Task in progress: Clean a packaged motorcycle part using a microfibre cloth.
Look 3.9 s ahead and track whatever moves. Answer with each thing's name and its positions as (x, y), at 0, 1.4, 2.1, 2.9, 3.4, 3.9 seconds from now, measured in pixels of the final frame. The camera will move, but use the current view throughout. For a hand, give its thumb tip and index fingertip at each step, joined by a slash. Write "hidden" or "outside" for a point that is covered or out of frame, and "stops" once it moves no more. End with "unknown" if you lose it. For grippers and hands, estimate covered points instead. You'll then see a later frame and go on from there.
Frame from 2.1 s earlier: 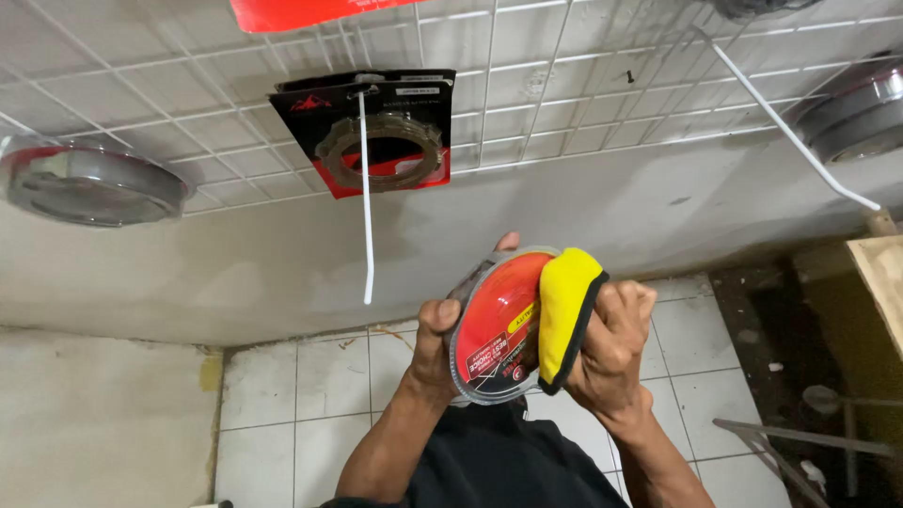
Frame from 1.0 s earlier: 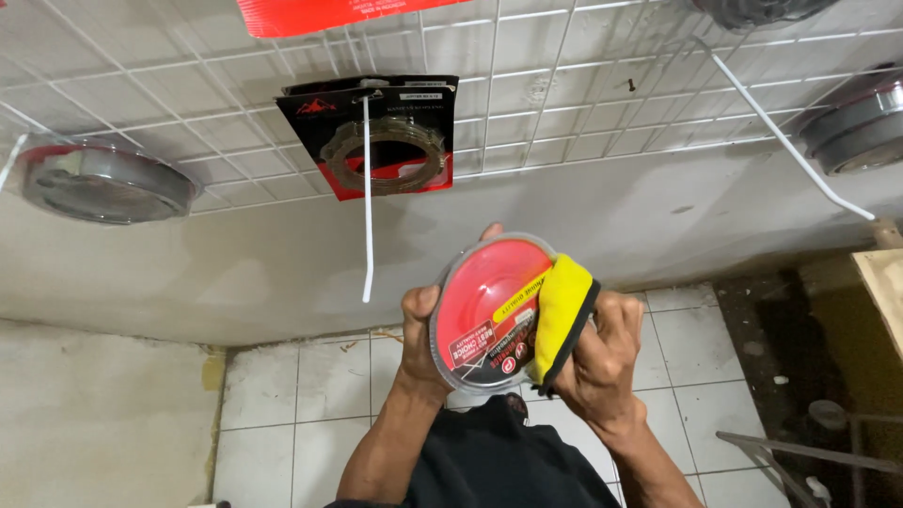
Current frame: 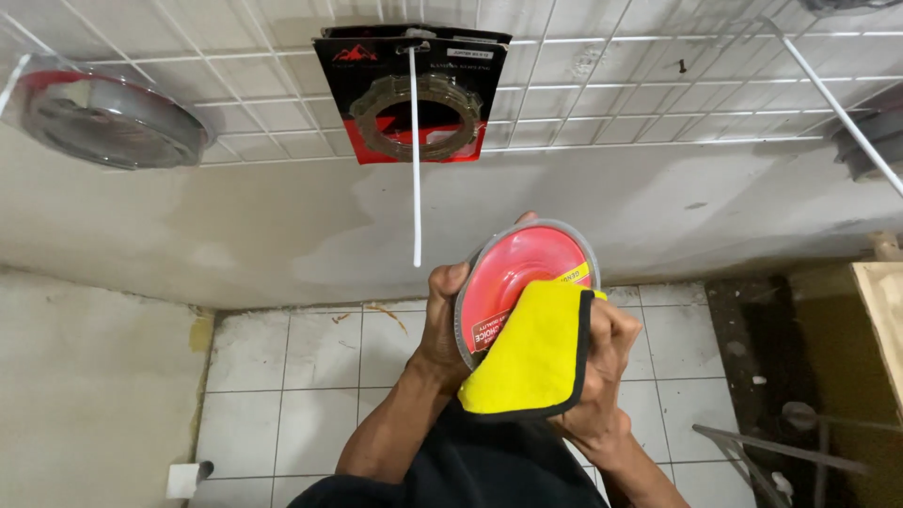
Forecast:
round clear package of brake shoes with red label: (522, 289) (551, 266) (530, 289) (516, 282) (516, 289) (521, 280)
yellow and grey microfibre cloth: (536, 351) (519, 341) (531, 382) (538, 337) (516, 363) (526, 359)
left hand: (467, 269)/(532, 237) (479, 287)/(522, 299) (465, 257)/(535, 215) (453, 269)/(494, 282) (465, 272)/(522, 244) (473, 265)/(534, 219)
right hand: (512, 366)/(531, 334) (511, 357)/(520, 331) (522, 401)/(532, 375) (557, 347)/(557, 303) (507, 402)/(494, 345) (516, 401)/(503, 340)

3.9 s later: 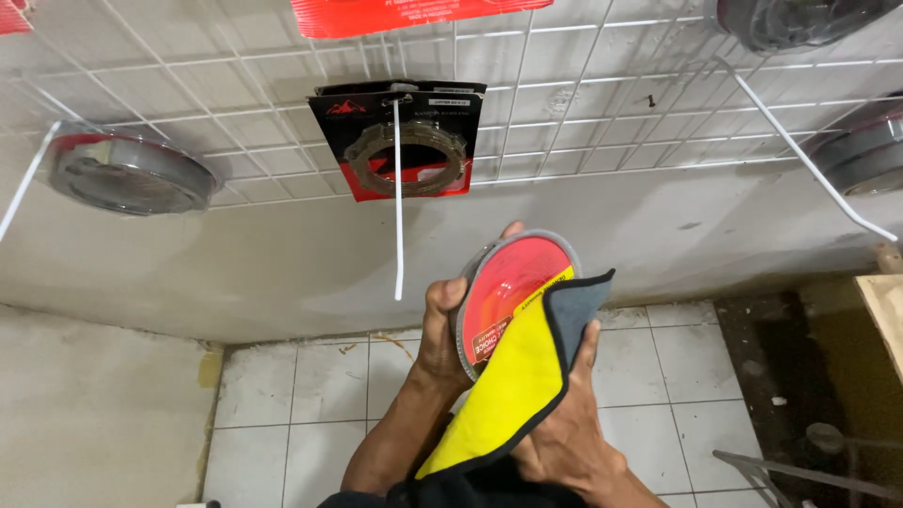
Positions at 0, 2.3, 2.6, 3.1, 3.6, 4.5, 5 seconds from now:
round clear package of brake shoes with red label: (511, 298) (551, 285) (572, 328) (512, 354) (399, 413) (457, 427) (492, 400)
yellow and grey microfibre cloth: (519, 375) hidden (618, 351) (545, 394) (447, 436) (501, 437) (528, 422)
left hand: (463, 285)/(522, 239) (514, 279)/(540, 256) (556, 318)/(575, 253) (483, 355)/(508, 281) (369, 424)/(405, 324) (437, 441)/(436, 350) (467, 423)/(457, 317)

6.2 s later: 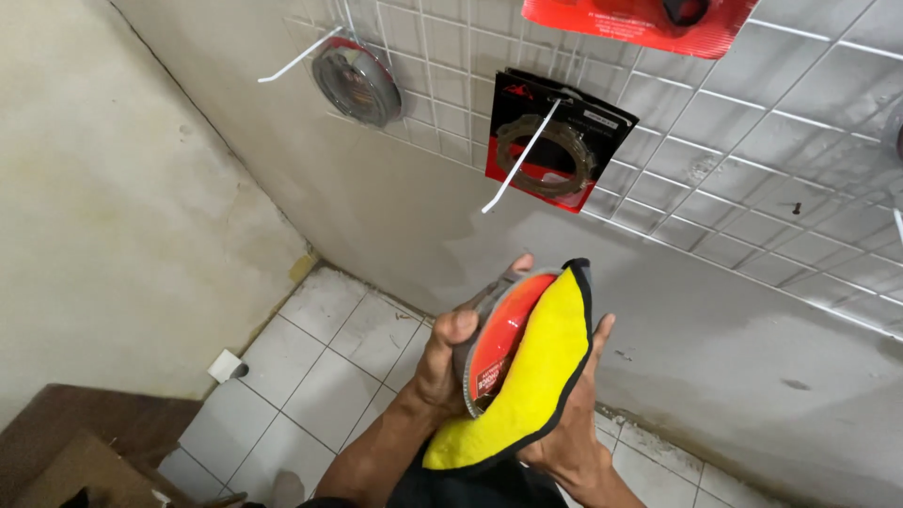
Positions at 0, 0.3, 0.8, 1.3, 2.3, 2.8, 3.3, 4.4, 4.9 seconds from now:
round clear package of brake shoes with red label: (501, 337) (491, 335) (493, 330) (483, 320) (479, 320) (457, 338) (478, 319) (476, 309) (466, 305)
yellow and grey microfibre cloth: (536, 370) (535, 367) (529, 361) (511, 366) (502, 381) (506, 347) (499, 367) (497, 367) (489, 364)
left hand: (471, 320)/(527, 265) (464, 318)/(521, 264) (462, 312)/(517, 262) (443, 299)/(506, 253) (436, 287)/(506, 254) (453, 303)/(519, 275) (443, 299)/(510, 270) (432, 282)/(495, 250) (424, 279)/(487, 249)
right hand: (517, 432)/(515, 349) (490, 431)/(509, 339) (497, 427)/(501, 349) (491, 415)/(477, 366) (495, 418)/(492, 353) (481, 373)/(495, 323) (467, 432)/(451, 394) (488, 399)/(485, 342) (481, 404)/(477, 344)

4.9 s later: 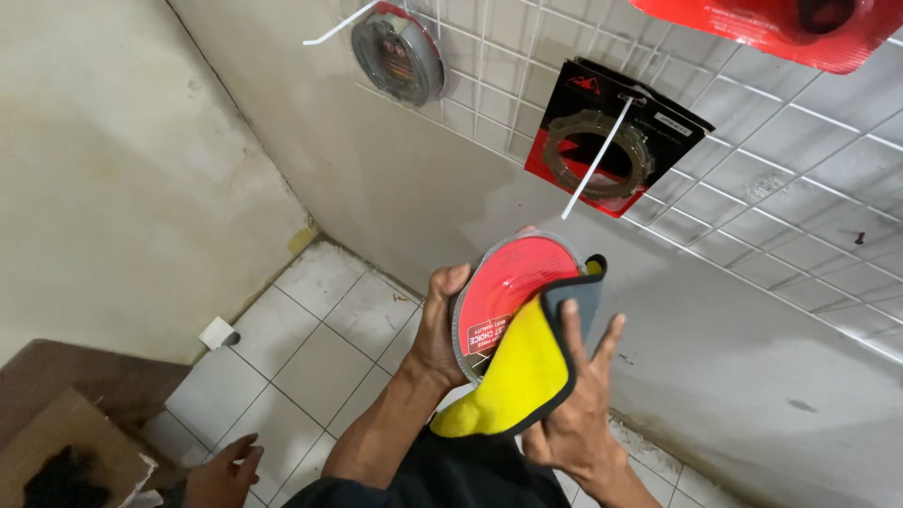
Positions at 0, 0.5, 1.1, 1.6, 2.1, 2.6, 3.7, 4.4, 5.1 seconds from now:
round clear package of brake shoes with red label: (511, 299) (490, 305) (505, 300) (523, 314) (517, 302) (519, 306) (527, 296) (524, 301) (521, 311)
yellow and grey microfibre cloth: (528, 361) (521, 347) (534, 340) (562, 352) (534, 359) (547, 344) (537, 348) (531, 357) (546, 350)
left hand: (469, 269)/(534, 241) (493, 284)/(542, 267) (490, 291)/(541, 258) (483, 285)/(541, 239) (473, 269)/(535, 235) (484, 277)/(545, 246) (485, 271)/(546, 241) (481, 275)/(546, 244) (494, 281)/(553, 255)
right hand: (518, 402)/(515, 339) (512, 380)/(511, 309) (548, 356)/(549, 289) (539, 384)/(549, 309) (525, 406)/(521, 333) (530, 381)/(531, 317) (518, 397)/(519, 328) (518, 398)/(519, 340) (534, 387)/(531, 323)

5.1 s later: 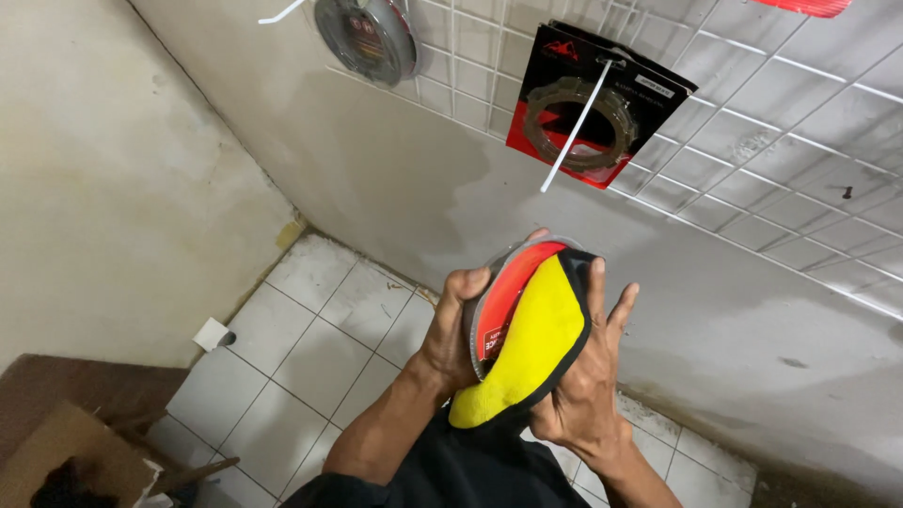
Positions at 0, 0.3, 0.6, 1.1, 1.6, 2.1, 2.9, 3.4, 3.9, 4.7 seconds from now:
yellow and grey microfibre cloth: (538, 339) (537, 347) (529, 336) (550, 337) (522, 343) (504, 351) (521, 364) (520, 339) stops
left hand: (480, 272)/(541, 242) (473, 270)/(537, 237) (475, 280)/(517, 280) (461, 273)/(516, 224) (449, 262)/(488, 263) (482, 296)/(512, 305) (448, 280)/(503, 241) (459, 287)/(517, 248) (464, 284)/(520, 243) (477, 288)/(531, 256)
right hand: (528, 378)/(522, 313) (518, 392)/(516, 327) (537, 351)/(537, 286) (547, 361)/(555, 298) (496, 428)/(488, 369) (556, 294)/(557, 251) (515, 408)/(506, 352) (509, 403)/(506, 324) (506, 409)/(496, 332) (499, 410)/(496, 332)

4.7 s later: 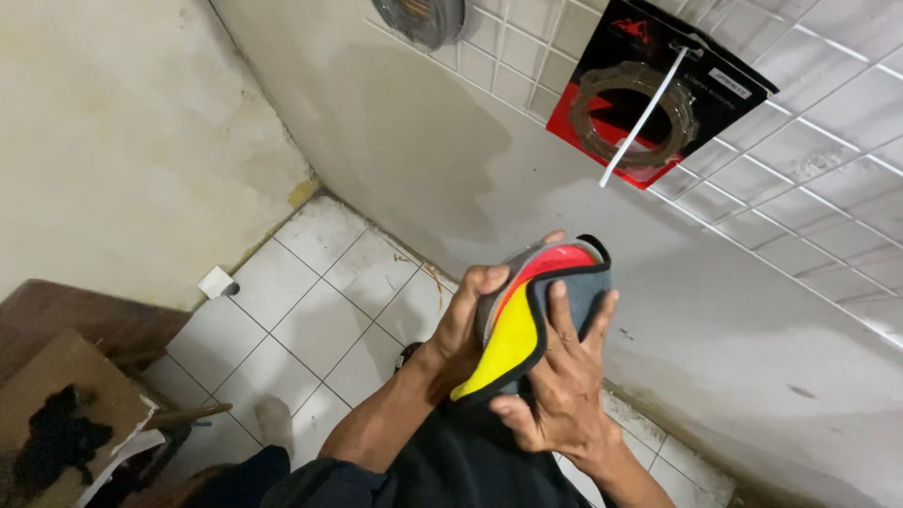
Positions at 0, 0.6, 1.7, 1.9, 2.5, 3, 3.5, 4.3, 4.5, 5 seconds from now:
round clear package of brake shoes with red label: (518, 282) (535, 284) (541, 301) (562, 303) (517, 326) (543, 300) (527, 326) (521, 351) (519, 303) (531, 285)
yellow and grey microfibre cloth: (533, 323) (514, 362) (554, 368) (570, 387) (558, 397) (544, 391) (586, 382) (661, 352) (603, 367) (519, 393)
left hand: (496, 270)/(554, 244) (481, 256)/(539, 225) (527, 307)/(517, 245) (538, 328)/(510, 252) (515, 302)/(512, 268) (503, 297)/(501, 264) (521, 331)/(514, 301) (511, 339)/(510, 306) (493, 292)/(492, 269) (510, 307)/(498, 285)
right hand: (503, 397)/(507, 318) (499, 407)/(508, 345) (589, 363)/(570, 354) (645, 340)/(618, 327) (598, 307)/(575, 311) (625, 305)/(599, 311) (603, 313)/(609, 349) (743, 342)/(720, 314) (667, 351)/(636, 325) (583, 328)/(567, 301)

